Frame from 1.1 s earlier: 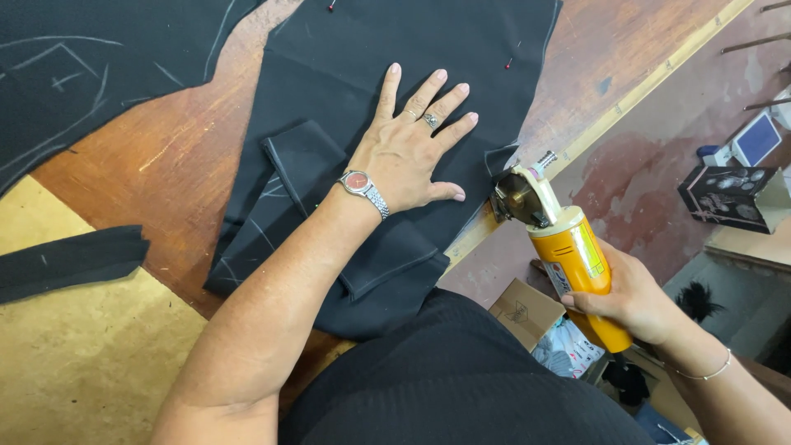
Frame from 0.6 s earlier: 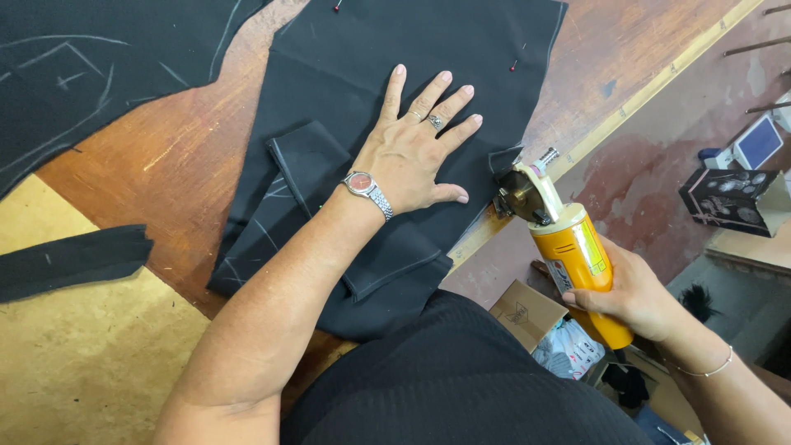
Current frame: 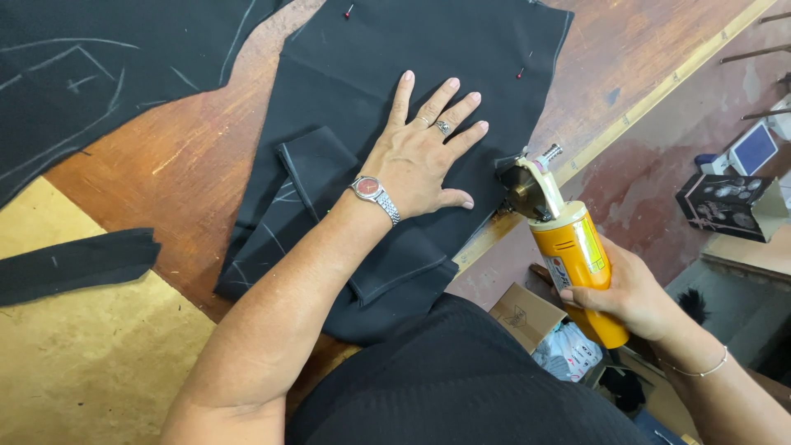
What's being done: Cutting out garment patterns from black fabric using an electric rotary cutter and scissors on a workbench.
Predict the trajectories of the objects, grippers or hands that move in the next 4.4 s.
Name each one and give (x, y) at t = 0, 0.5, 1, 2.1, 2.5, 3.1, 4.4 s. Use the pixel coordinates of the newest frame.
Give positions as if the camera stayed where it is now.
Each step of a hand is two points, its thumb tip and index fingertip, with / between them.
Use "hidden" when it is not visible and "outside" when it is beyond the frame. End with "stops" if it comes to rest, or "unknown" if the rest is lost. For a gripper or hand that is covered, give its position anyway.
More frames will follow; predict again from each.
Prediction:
yellow electric rotary cutter: (570, 252) (561, 245) (555, 245) (594, 303) (611, 299) (626, 276) outside
small black fabric scrap: (507, 164) hidden hidden hidden (512, 123) (467, 159) (558, 89)
left hand: (472, 203)/(486, 126) (471, 202)/(485, 128) (472, 202)/(485, 126) (502, 168)/(501, 168) (515, 127)/(498, 141) (474, 172)/(469, 201) (571, 86)/(578, 68)
right hand: (564, 294)/(562, 252) (552, 288)/(551, 249) (545, 282)/(541, 246) (588, 344)/(571, 302) (606, 340)/(589, 295) (626, 318)/(607, 277) outside

